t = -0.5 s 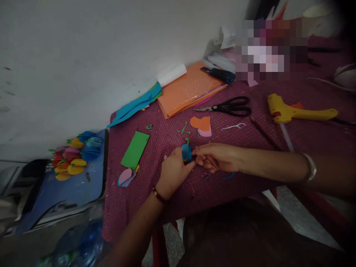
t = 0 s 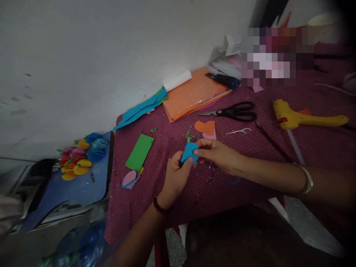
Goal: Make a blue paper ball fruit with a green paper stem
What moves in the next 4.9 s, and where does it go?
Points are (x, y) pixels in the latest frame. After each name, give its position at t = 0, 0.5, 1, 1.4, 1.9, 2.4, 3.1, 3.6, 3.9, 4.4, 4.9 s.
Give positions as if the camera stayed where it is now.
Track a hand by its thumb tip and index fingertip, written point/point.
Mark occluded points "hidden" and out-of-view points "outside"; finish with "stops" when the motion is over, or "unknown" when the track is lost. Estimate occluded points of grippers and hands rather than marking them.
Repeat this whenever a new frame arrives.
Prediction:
blue paper circle stack: (190, 153) (201, 151) (194, 154) (198, 154) (202, 163) (203, 164) (202, 166) (201, 168) (199, 169) (197, 170) (199, 155)
yellow hot glue gun: (289, 117) (289, 117) (283, 117) (314, 100) (241, 140) (237, 142) (238, 145) (242, 147) (248, 166) (248, 172) (301, 110)
small green paper stem: (189, 139) (195, 137) (187, 140) (193, 141) (202, 147) (202, 150) (202, 151) (205, 154) (204, 155) (204, 156) (192, 141)
left hand: (193, 158)/(192, 161) (198, 152)/(196, 159) (193, 152)/(192, 159) (196, 154)/(195, 160) (199, 162)/(200, 168) (198, 162)/(200, 169) (197, 161)/(199, 165) (197, 162)/(197, 168) (194, 163)/(193, 166) (195, 163)/(191, 166) (196, 157)/(195, 164)
right hand: (193, 152)/(195, 151) (223, 144)/(217, 143) (304, 125)/(289, 110) (298, 117)/(289, 114) (240, 151)/(231, 159) (236, 152)/(231, 161) (239, 155)/(232, 164) (237, 162)/(230, 162) (239, 169)/(233, 167) (247, 161)/(237, 161) (300, 116)/(299, 100)

